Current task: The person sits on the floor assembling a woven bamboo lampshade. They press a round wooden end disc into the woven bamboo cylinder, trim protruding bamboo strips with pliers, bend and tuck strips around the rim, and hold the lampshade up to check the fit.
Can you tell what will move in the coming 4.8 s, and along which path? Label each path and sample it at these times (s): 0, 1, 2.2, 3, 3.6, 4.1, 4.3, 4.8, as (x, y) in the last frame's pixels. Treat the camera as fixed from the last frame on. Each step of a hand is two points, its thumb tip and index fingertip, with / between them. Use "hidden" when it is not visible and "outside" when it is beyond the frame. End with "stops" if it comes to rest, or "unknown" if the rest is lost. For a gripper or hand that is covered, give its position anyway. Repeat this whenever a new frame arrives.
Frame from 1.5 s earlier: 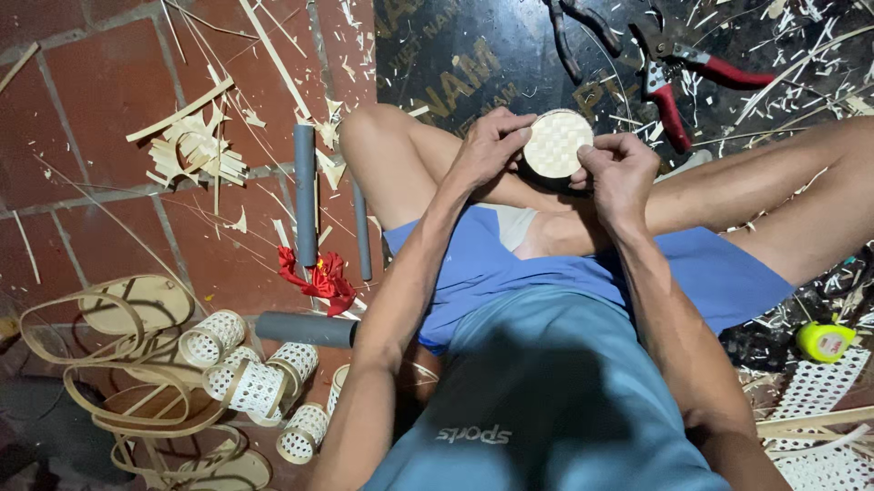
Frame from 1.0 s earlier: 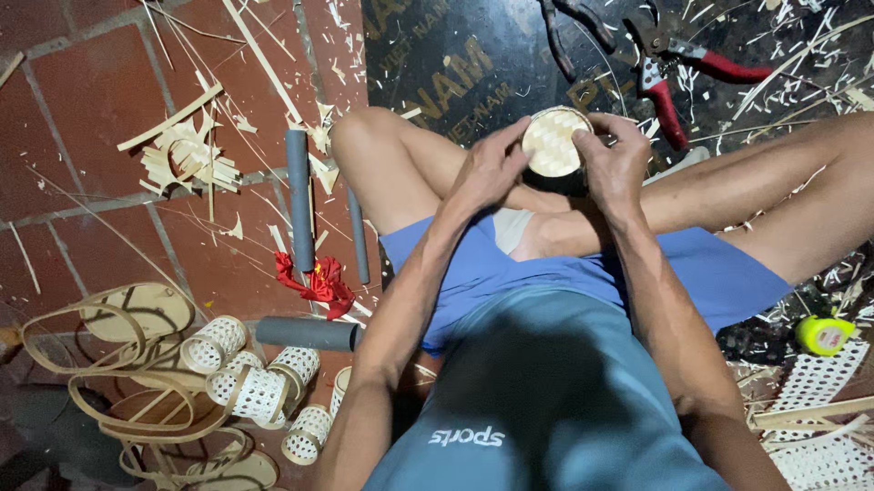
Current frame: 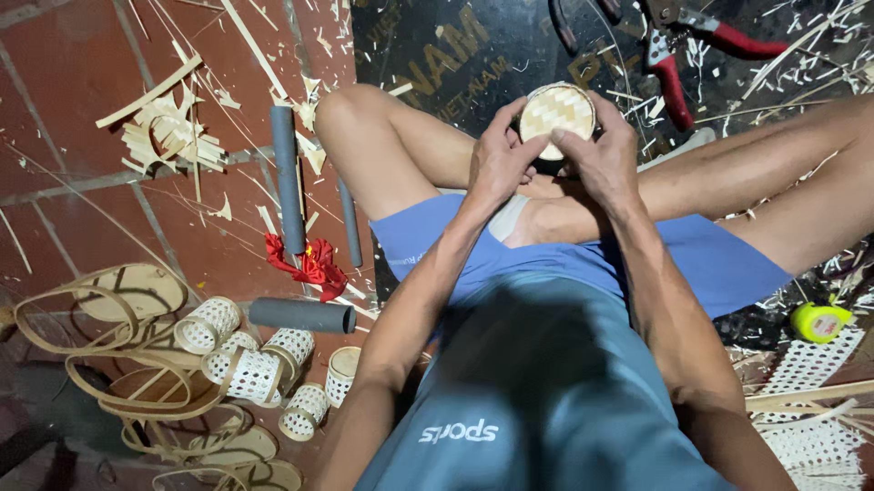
woven bamboo cylinder lampshade: (557, 120) (559, 117) (555, 120) (561, 116) (568, 116) (569, 119) (570, 118) (569, 106)
round woven end disc: (557, 121) (559, 120) (554, 124) (561, 122) (567, 119) (569, 122) (570, 120) (569, 107)
left hand: (544, 139)/(525, 100) (552, 133)/(528, 93) (554, 149)/(528, 92) (538, 143)/(536, 85) (550, 99)/(546, 78) (562, 88)/(561, 68) (563, 85)/(565, 66) (550, 82)/(549, 52)
right hand: (559, 130)/(579, 92) (565, 130)/(577, 91) (568, 138)/(577, 92) (573, 125)/(591, 90) (575, 94)/(578, 73) (582, 91)/(576, 70) (583, 92)/(577, 70) (596, 94)/(599, 63)

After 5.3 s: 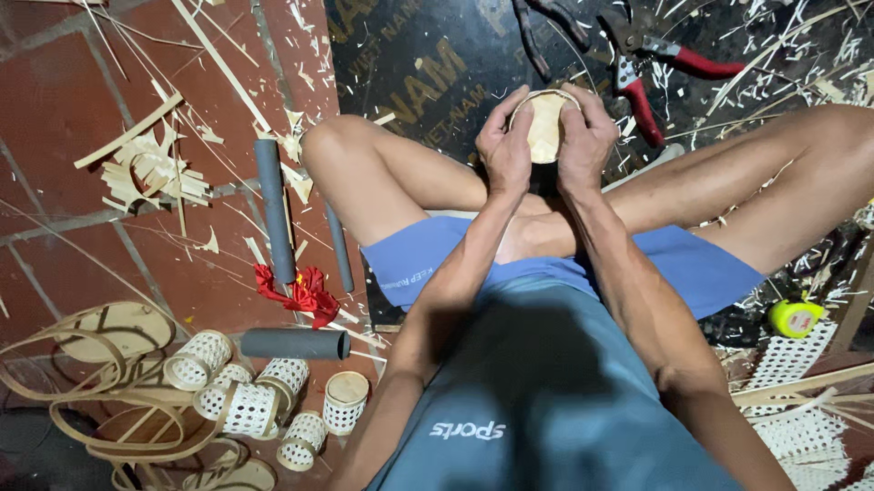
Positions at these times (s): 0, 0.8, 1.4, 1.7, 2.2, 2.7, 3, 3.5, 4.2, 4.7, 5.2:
woven bamboo cylinder lampshade: (545, 125) (544, 144) (538, 123) (539, 131) (546, 135) (548, 138) (549, 149) (530, 138) (528, 124) stops
round woven end disc: (545, 128) (543, 144) (540, 139) (539, 135) (546, 140) (549, 144) (549, 153) (532, 143) (528, 126) stops
left hand: (530, 93)/(526, 74) (522, 127)/(516, 104) (516, 156)/(505, 116) (516, 147)/(504, 117) (523, 147)/(512, 115) (527, 161)/(519, 109) (525, 165)/(527, 118) (514, 167)/(501, 126) (508, 167)/(490, 131) (486, 167)/(478, 143) (475, 166)/(473, 145)
right hand: (567, 98)/(563, 78) (567, 117)/(576, 86) (557, 157)/(574, 103) (559, 148)/(564, 114) (576, 130)/(583, 125) (574, 138)/(586, 122) (571, 121)/(576, 120) (560, 134)/(569, 121) (578, 89)/(578, 92) outside outside

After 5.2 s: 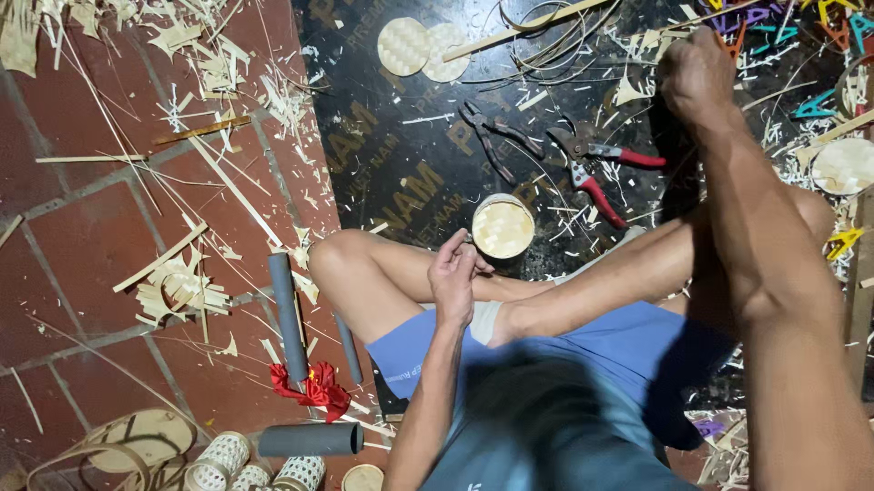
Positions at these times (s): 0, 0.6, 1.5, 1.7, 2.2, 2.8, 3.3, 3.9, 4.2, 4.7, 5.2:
dark-handled pliers: (496, 136) (496, 136) (538, 137) (554, 205) (549, 233) (543, 246) (577, 203) (559, 230) (553, 268) (544, 262) (538, 273)
thin bamboo rim strip: hidden (465, 204) (484, 177) (499, 174) (512, 196) (505, 205) (460, 183) (440, 198) (500, 213) (507, 213) (507, 219)
left hand: (469, 249)/(465, 230) (453, 221)/(459, 208) (478, 190)/(482, 172) (491, 188)/(493, 172) (507, 207)/(509, 199) (505, 212)/(502, 210) (349, 233)/(359, 222) (431, 211)/(437, 187) (486, 227)/(492, 208) (498, 223)/(501, 205) (498, 231)/(503, 217)
right hand: (663, 62)/(659, 62) (506, 179)/(506, 154) (559, 160)/(557, 152) (582, 219)/(578, 206) (578, 242)/(584, 237) (566, 258)/(568, 247) (582, 233)/(588, 220) (588, 242)/(583, 227) (580, 258)/(574, 237) (571, 258)/(568, 240) (566, 280)/(558, 272)

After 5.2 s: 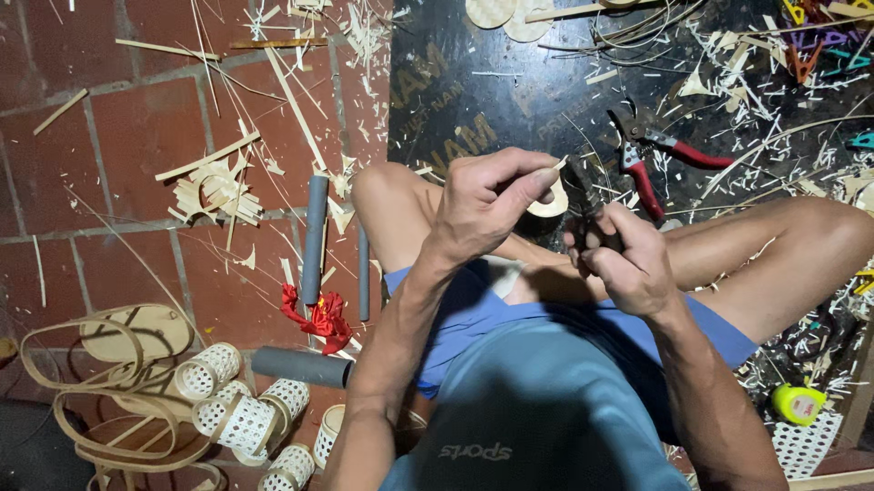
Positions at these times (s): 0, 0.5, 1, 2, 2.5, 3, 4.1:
dark-handled pliers: (584, 207) (590, 205) (654, 116) (674, 94) stops
red-handled pruning shears: (645, 151) (645, 151) (644, 149) (642, 146) (580, 224) (575, 227) (640, 145)
thin bamboo rim strip: (559, 165) (546, 171) (492, 158) (534, 159) (526, 168) (513, 174) (585, 186)
left hand: (547, 174)/(554, 163) (537, 178)/(541, 169) (486, 168)/(495, 153) (527, 167)/(530, 157) (522, 173)/(518, 165) (517, 183)/(509, 174) (416, 157)/(432, 155)
right hand: (593, 253)/(587, 243) (586, 246)/(576, 227) (655, 128)/(652, 106) (623, 196)/(629, 165) (591, 240)/(577, 182) (592, 246)/(575, 189) (753, 150)/(740, 131)

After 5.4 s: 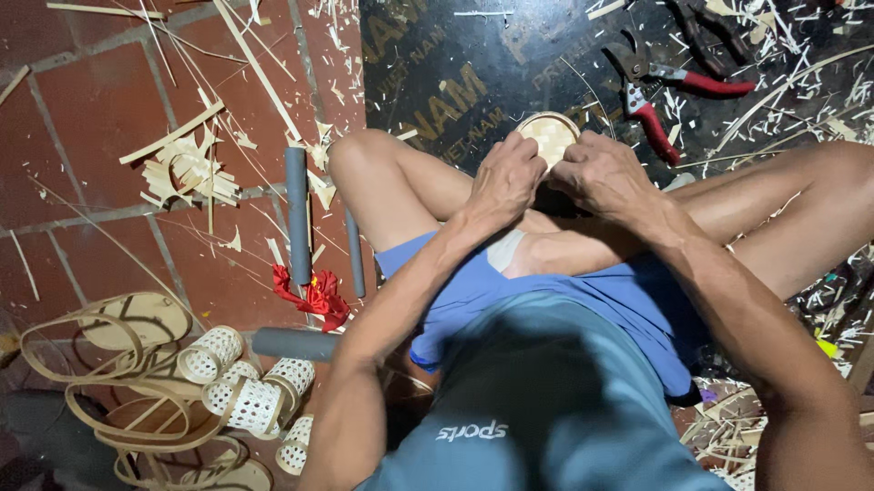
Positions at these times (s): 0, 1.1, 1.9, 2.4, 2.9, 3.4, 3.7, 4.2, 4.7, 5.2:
left hand: (538, 177)/(534, 177) (528, 183)/(524, 180) (524, 183)/(520, 178) (521, 183)/(523, 177) (523, 182)/(531, 166) (527, 178)/(531, 171) (528, 179)/(529, 177) (530, 183)/(539, 181) (530, 185)/(537, 183) (524, 196)/(536, 182)
right hand: (565, 187)/(563, 178) (566, 196)/(555, 186) (548, 189)/(554, 187) (548, 190)/(553, 185) (541, 178)/(551, 178) (542, 172)/(551, 173) (551, 179)/(554, 179) (559, 189)/(557, 184) (553, 188)/(554, 183) (557, 205)/(547, 189)

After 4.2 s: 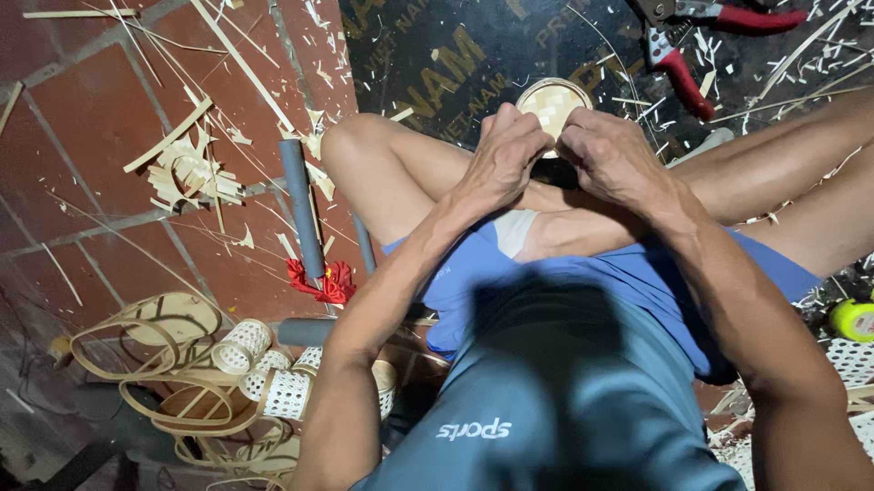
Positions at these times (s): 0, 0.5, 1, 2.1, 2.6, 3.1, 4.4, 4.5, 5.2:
woven bamboo cylinder lampshade: (553, 115) (556, 113) (552, 114) (561, 100) (562, 99) (565, 106) (561, 100) (562, 101) (568, 90)
left hand: (541, 152)/(551, 149) (541, 154)/(549, 152) (536, 167)/(548, 152) (524, 105)/(531, 83) (503, 112)/(514, 98) (530, 121)/(529, 108) (540, 133)/(521, 104) (547, 116)/(521, 82) (555, 46)/(565, 33)
right hand: (574, 155)/(572, 150) (567, 155)/(568, 149) (573, 173)/(561, 156) (602, 105)/(597, 89) (616, 109)/(611, 94) (598, 111)/(602, 103) (589, 99)/(597, 73) (587, 95)/(603, 57) (582, 64)/(589, 52)

